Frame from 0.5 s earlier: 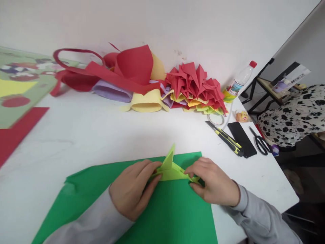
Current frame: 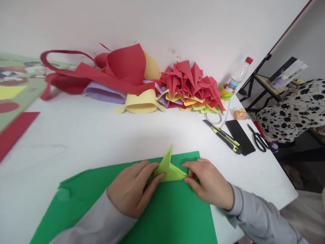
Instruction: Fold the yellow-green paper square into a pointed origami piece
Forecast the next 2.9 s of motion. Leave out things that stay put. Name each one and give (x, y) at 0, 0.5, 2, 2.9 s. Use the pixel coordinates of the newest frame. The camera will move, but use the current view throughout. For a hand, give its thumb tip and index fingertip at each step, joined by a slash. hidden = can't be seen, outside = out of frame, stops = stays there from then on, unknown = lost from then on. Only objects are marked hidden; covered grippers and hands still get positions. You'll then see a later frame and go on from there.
yellow-green origami paper: (170, 171) (170, 172) (171, 179) (170, 179)
left hand: (159, 175)/(160, 168) (162, 170)/(160, 165) (146, 194)/(156, 196) (151, 206)/(171, 196)
right hand: (186, 180)/(181, 170) (188, 170)/(186, 171) (185, 174)/(183, 168) (182, 176)/(180, 167)

